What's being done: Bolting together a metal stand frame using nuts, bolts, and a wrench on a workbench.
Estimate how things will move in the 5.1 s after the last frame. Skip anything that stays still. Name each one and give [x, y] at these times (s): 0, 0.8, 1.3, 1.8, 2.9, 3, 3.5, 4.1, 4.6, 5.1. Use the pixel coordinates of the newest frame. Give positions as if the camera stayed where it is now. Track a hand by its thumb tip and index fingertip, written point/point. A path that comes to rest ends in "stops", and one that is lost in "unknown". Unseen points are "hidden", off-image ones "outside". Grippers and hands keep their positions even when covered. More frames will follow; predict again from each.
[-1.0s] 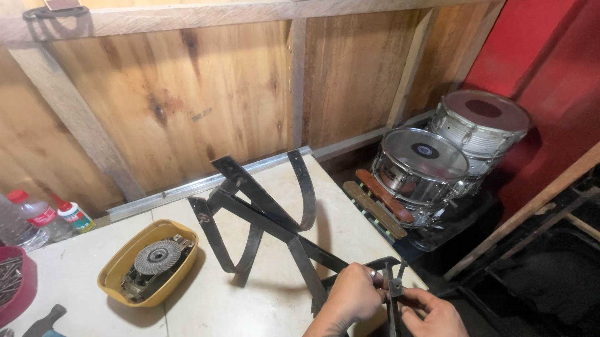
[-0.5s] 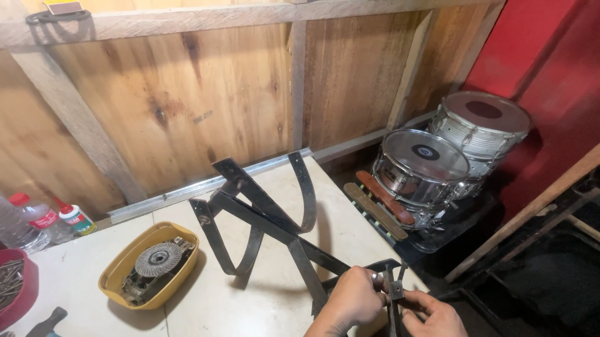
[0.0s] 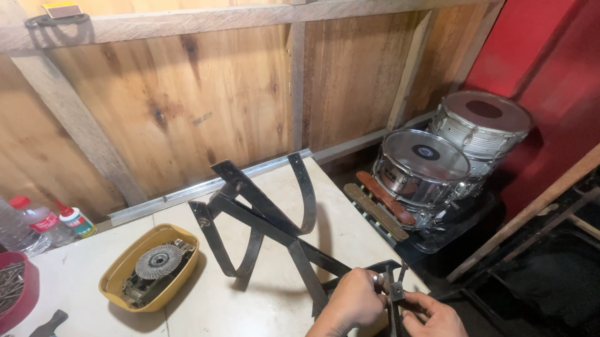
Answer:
small metal wrench: [378, 281] [378, 280] [374, 278] [361, 275] [365, 278] [357, 290] [382, 325] [362, 287] [360, 263] [372, 311]
left hand: [382, 298]/[390, 298] [383, 297]/[390, 299] [382, 276]/[383, 285] [357, 239]/[355, 268] [369, 255]/[368, 281] [376, 273]/[373, 290] [383, 329]/[384, 318] [373, 287]/[374, 291] [375, 270]/[374, 286] [385, 309]/[386, 295]

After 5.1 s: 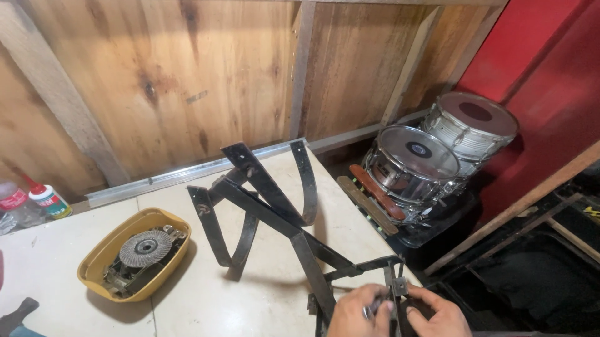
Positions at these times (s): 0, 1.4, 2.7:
small metal wrench: [374, 306] [370, 277] [386, 305]
left hand: [389, 304]/[388, 291] [372, 284]/[388, 286] [392, 331]/[389, 316]

